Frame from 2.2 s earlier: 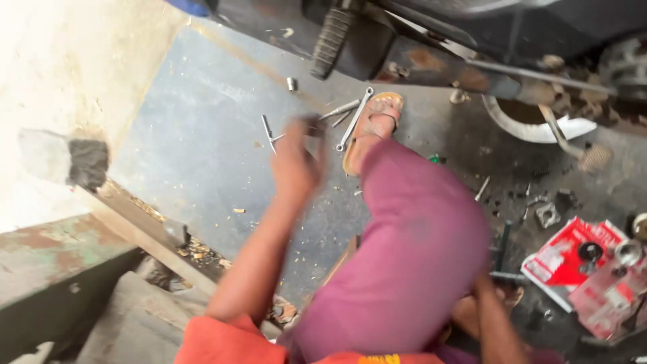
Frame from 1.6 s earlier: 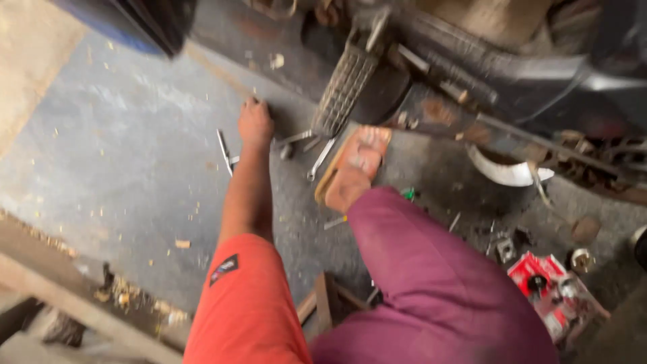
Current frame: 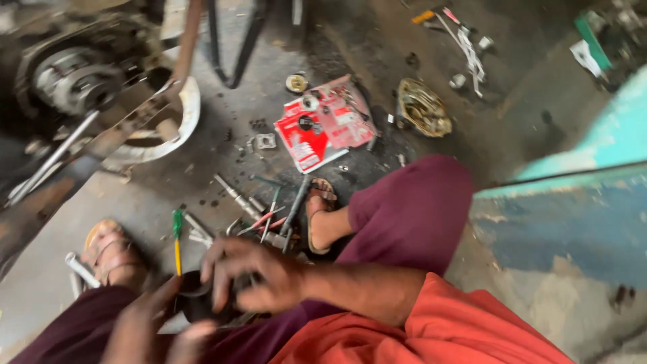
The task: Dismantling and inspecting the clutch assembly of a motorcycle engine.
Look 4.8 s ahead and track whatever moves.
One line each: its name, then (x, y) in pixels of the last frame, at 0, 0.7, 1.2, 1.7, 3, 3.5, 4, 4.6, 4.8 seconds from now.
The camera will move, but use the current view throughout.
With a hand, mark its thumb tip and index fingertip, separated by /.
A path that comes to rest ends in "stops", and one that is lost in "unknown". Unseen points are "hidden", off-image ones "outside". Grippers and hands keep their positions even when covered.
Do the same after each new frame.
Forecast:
black cloth rag: (207, 298) (236, 174) (336, 107) (336, 42) (334, 45) (324, 41) (313, 77) (193, 240) (205, 226)
steel socket: hidden hidden hidden hidden hidden hidden (421, 58) (308, 118) (238, 120)
left hand: (227, 321)/(186, 277) (218, 199)/(203, 181) (326, 113)/(335, 110) (335, 65)/(330, 42) (340, 87)/(339, 54) (320, 61)/(330, 58) (302, 66)/(302, 72) (222, 220)/(208, 213) (223, 235)/(217, 212)
right hand: (241, 303)/(230, 297) (491, 129)/(491, 126) (389, 103)/(389, 94) (401, 54)/(403, 50) (419, 63)/(423, 57) (454, 82)/(457, 81) (411, 57)/(421, 51) (311, 122)/(304, 110) (246, 120)/(232, 106)

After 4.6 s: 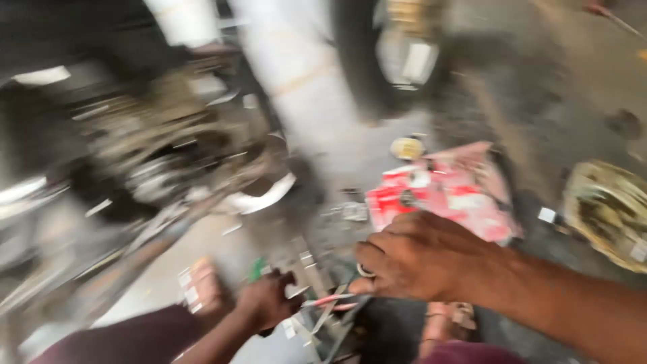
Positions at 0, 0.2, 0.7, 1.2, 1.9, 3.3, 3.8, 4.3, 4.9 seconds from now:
black cloth rag: (271, 322) (287, 308) (297, 276) stops
steel socket: (364, 269) (290, 251) (233, 145) (246, 147) (228, 147) hidden hidden hidden (217, 167)
left hand: (299, 297)/(292, 278) (294, 325)/(295, 288) (202, 345)/(189, 294) (221, 333)/(211, 295) (223, 309)/(214, 275) (229, 155)/(227, 166) unknown
right hand: (365, 282)/(362, 251) (298, 252)/(285, 232) (234, 158)/(248, 142) (246, 147)/(254, 139) (227, 150)/(239, 140) outside (415, 296)/(416, 274) (365, 238)/(374, 232) (353, 250)/(363, 240)

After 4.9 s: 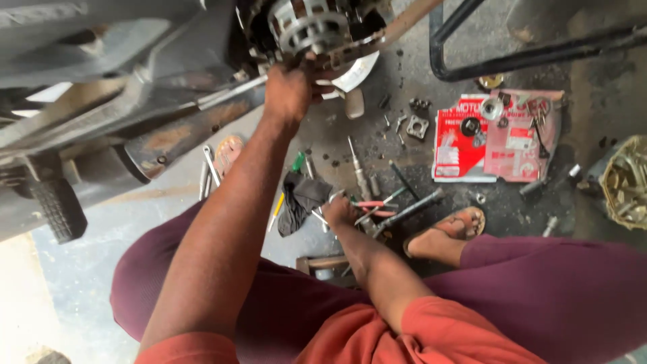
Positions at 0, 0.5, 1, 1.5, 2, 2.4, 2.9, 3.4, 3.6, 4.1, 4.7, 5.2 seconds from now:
steel socket: (316, 51) (322, 49) (321, 45) (319, 50) (323, 54) (321, 41) (316, 44) (314, 34) (312, 33) (304, 40) stops
long steel extension bar: (311, 177) (311, 177) (324, 190) (336, 123) (338, 119) (353, 158) (341, 158) (330, 142) (321, 140) (328, 153) (337, 152) (335, 166)
steel breaker bar handle: hidden hidden hidden hidden hidden hidden hidden hidden hidden hidden (393, 237) (331, 289)
left hand: (312, 54)/(324, 62) (317, 51)/(329, 60) (318, 53)/(328, 63) (315, 52)/(323, 66) (325, 59)/(328, 67) (318, 47)/(321, 48) (318, 49)/(320, 53) (320, 38)/(331, 44) (315, 38)/(324, 45) (313, 50)/(317, 49) (305, 45)/(318, 55) (298, 45)/(312, 52)
right hand: (328, 204)/(339, 200) (315, 206)/(326, 200) (332, 207)/(344, 202) (352, 168)/(359, 144) (349, 155)/(357, 134) (368, 158)/(363, 163) (351, 194)/(365, 185) (321, 196)/(330, 187) (323, 189)/(337, 182) (345, 185)/(346, 174) (454, 194)/(436, 194) (382, 185)/(372, 208)

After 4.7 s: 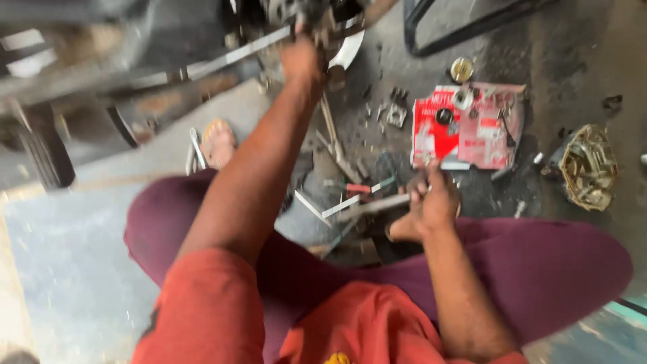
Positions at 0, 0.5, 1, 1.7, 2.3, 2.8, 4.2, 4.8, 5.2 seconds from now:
long steel extension bar: (329, 121) (326, 117) (326, 116) (329, 97) (323, 100) (321, 103) (326, 102) stops
steel breaker bar handle: (376, 206) (318, 251) (298, 219) (304, 202) (293, 204) (292, 206) (295, 206) (294, 202) (295, 201)
left hand: (301, 29)/(312, 41) (296, 27)/(308, 35) (295, 31)/(306, 37) (308, 195)/(307, 182) (284, 211)/(276, 210) (284, 212)/(278, 212) (293, 214)/(280, 215) (291, 213)/(284, 208) (294, 210)/(285, 206)
right hand: (430, 166)/(415, 168) (368, 157)/(358, 179) (354, 159)/(341, 177) (349, 150)/(332, 160) (345, 145)/(332, 162) stops

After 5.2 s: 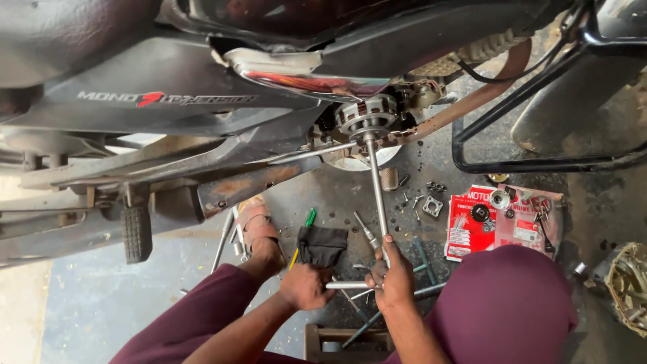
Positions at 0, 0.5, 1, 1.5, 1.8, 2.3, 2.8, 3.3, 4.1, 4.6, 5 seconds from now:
steel socket: (369, 138) (369, 138) (369, 138) (372, 123) (369, 123) (373, 141) (320, 168) (286, 185) hidden hidden hidden
long steel extension bar: (377, 192) (376, 192) (392, 186) (375, 193) (378, 186) (389, 215) (380, 260) (356, 250) (353, 274) stops
steel breaker bar handle: (339, 285) (339, 283) (346, 272) (359, 269) (366, 267) (386, 279) (402, 289) (415, 297) (390, 320) stops
long-handled clutch holder tool: (313, 153) (313, 153) (313, 153) (313, 153) (313, 153) (320, 161) (312, 255) (294, 266) hidden hidden (291, 276)
left hand: (333, 292)/(325, 284) (338, 291)/(331, 282) (340, 280)/(332, 274) (385, 278)/(385, 270) (362, 259)/(373, 245) (364, 175)/(352, 147) (344, 221)/(327, 214) (324, 220)/(310, 214) (327, 140)/(339, 145) (332, 127)/(344, 132) (295, 175)/(290, 173)
right hand: (392, 237)/(382, 255) (394, 237)/(385, 256) (401, 234)/(391, 252) (374, 241)/(376, 244) (383, 248)/(375, 257) (388, 261)/(400, 252) (395, 296)/(400, 296) (362, 287)/(372, 280) (353, 189)/(350, 188) (377, 222)/(375, 222) (346, 211)/(344, 209)

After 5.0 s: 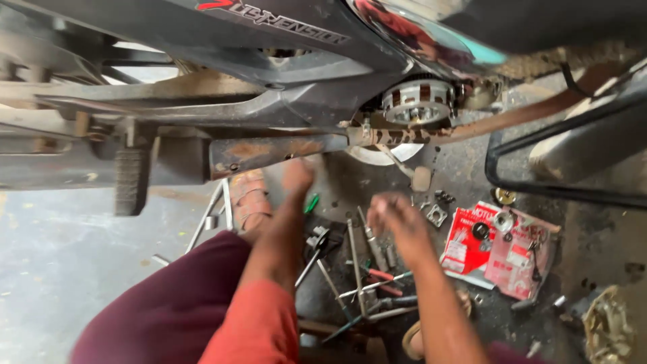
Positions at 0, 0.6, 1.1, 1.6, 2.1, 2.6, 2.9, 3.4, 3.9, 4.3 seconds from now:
left hand: (308, 164)/(303, 161) (298, 175)/(298, 167) (351, 231)/(347, 209) (383, 154)/(361, 156) (387, 154)/(365, 156) (391, 156)/(365, 156) (390, 156)/(365, 157) (393, 156)/(367, 158) stops
right hand: (381, 205)/(376, 203) (421, 124)/(410, 129) (405, 131)/(409, 126) (390, 156)/(390, 148) (393, 159)/(393, 147) (400, 161)/(396, 149) (397, 161)/(394, 150) (395, 161)/(393, 151) (395, 163)/(394, 151) (391, 160)/(391, 148)

